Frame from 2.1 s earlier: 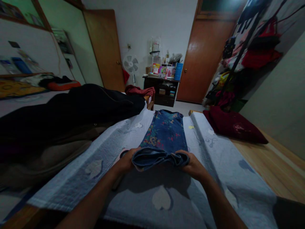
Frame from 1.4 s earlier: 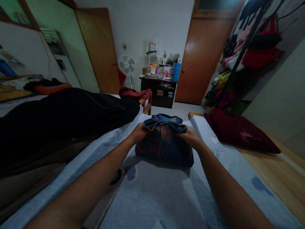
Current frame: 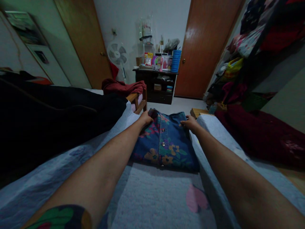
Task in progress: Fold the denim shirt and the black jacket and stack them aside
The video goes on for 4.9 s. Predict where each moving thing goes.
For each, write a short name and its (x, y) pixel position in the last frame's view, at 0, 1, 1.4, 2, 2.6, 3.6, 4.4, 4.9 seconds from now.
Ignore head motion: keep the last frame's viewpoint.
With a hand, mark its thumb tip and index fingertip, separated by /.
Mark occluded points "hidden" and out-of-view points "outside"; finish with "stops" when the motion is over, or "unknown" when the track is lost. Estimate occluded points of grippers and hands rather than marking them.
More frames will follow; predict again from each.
left hand: (155, 121)/(155, 115) (160, 125)/(156, 117) (161, 125)/(155, 116) (160, 125)/(158, 117) (165, 129)/(162, 121) (144, 145)/(142, 135) (146, 143)/(145, 141) unknown
right hand: (180, 122)/(182, 118) (168, 127)/(171, 121) (168, 118)/(167, 114) (169, 114)/(167, 112) (169, 123)/(172, 120) (182, 141)/(186, 134) (185, 141)/(182, 142) (184, 131)/(182, 133)

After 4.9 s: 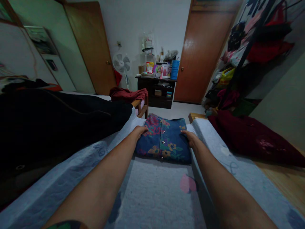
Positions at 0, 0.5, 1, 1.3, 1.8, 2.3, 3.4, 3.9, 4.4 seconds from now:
floral denim shirt: (163, 138) (163, 138) (167, 146) (166, 179) (164, 219) (161, 228) (161, 212) stops
right hand: (180, 132)/(178, 133) (179, 134)/(178, 130) (187, 142)/(186, 132) (196, 171)/(192, 153) (206, 214)/(201, 197) outside/(212, 215) (173, 171)/(175, 163) (165, 158)/(163, 156) (175, 156)/(173, 156)

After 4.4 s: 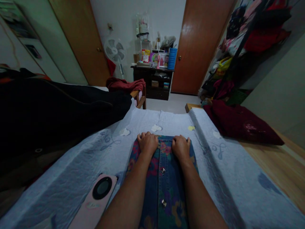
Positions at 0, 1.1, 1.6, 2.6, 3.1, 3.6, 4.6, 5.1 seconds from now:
left hand: (156, 137)/(155, 138) (147, 132)/(144, 128) (157, 137)/(156, 141) (156, 141)/(159, 143) (154, 140)/(155, 142) (157, 141)/(157, 132) (167, 146)/(166, 140) (167, 146)/(166, 139)
right hand: (174, 140)/(172, 140) (166, 144)/(162, 138) (164, 144)/(160, 136) (163, 145)/(161, 142) (164, 144)/(165, 142) (171, 143)/(169, 141) (170, 142)/(169, 140) (172, 140)/(171, 134)

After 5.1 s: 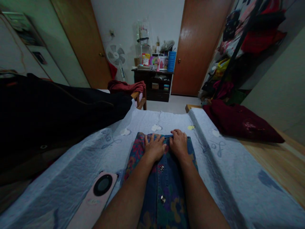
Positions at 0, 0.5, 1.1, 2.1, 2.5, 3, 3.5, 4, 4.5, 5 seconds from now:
left hand: (166, 144)/(165, 138) (164, 142)/(162, 137) (161, 139)/(162, 138) (162, 139)/(163, 139) (162, 140)/(163, 139) (162, 140)/(163, 139) (162, 139)/(163, 139) (161, 139)/(162, 138) (162, 141)/(162, 137) (162, 140)/(157, 135)
right hand: (171, 138)/(170, 133) (168, 141)/(171, 136) (171, 140)/(170, 139) (167, 141)/(166, 137) (173, 139)/(173, 136) (178, 138)/(177, 135) (173, 138)/(171, 132) (164, 142)/(163, 138) (165, 142)/(164, 137) (170, 141)/(171, 136)

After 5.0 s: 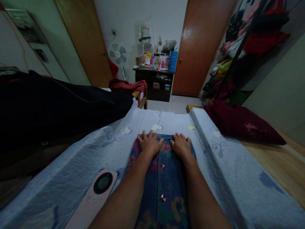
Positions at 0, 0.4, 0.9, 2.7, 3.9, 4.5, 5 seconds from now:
floral denim shirt: (163, 177) (162, 178) (163, 176) (163, 181) (166, 165) (165, 161) (170, 137)
left hand: (163, 139)/(158, 135) (163, 138)/(158, 136) (162, 139)/(158, 136) (151, 147)/(150, 147) (153, 134)/(151, 127) (154, 131)/(153, 126) (156, 113)/(154, 107)
right hand: (171, 140)/(172, 136) (177, 139)/(180, 135) (179, 139)/(186, 136) (182, 152)/(181, 154) (192, 140)/(192, 139) (186, 137)/(185, 137) (193, 119)/(194, 116)

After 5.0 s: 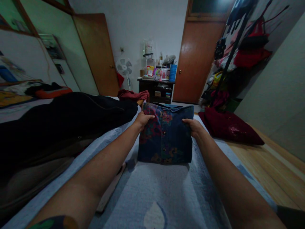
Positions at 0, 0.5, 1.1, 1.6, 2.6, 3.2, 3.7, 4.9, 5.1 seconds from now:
floral denim shirt: (165, 135) (166, 150) (162, 160) stops
left hand: (156, 117)/(154, 113) (155, 126)/(155, 123) (151, 142)/(146, 136) (155, 197)/(165, 171) (149, 180)/(148, 165) (144, 156)/(144, 153) (146, 162)/(145, 151) (141, 162)/(149, 155) (141, 161)/(148, 155)
right hand: (182, 122)/(183, 120) (187, 136)/(187, 136) (179, 144)/(179, 144) (184, 163)/(188, 151) (173, 190)/(165, 171) unknown

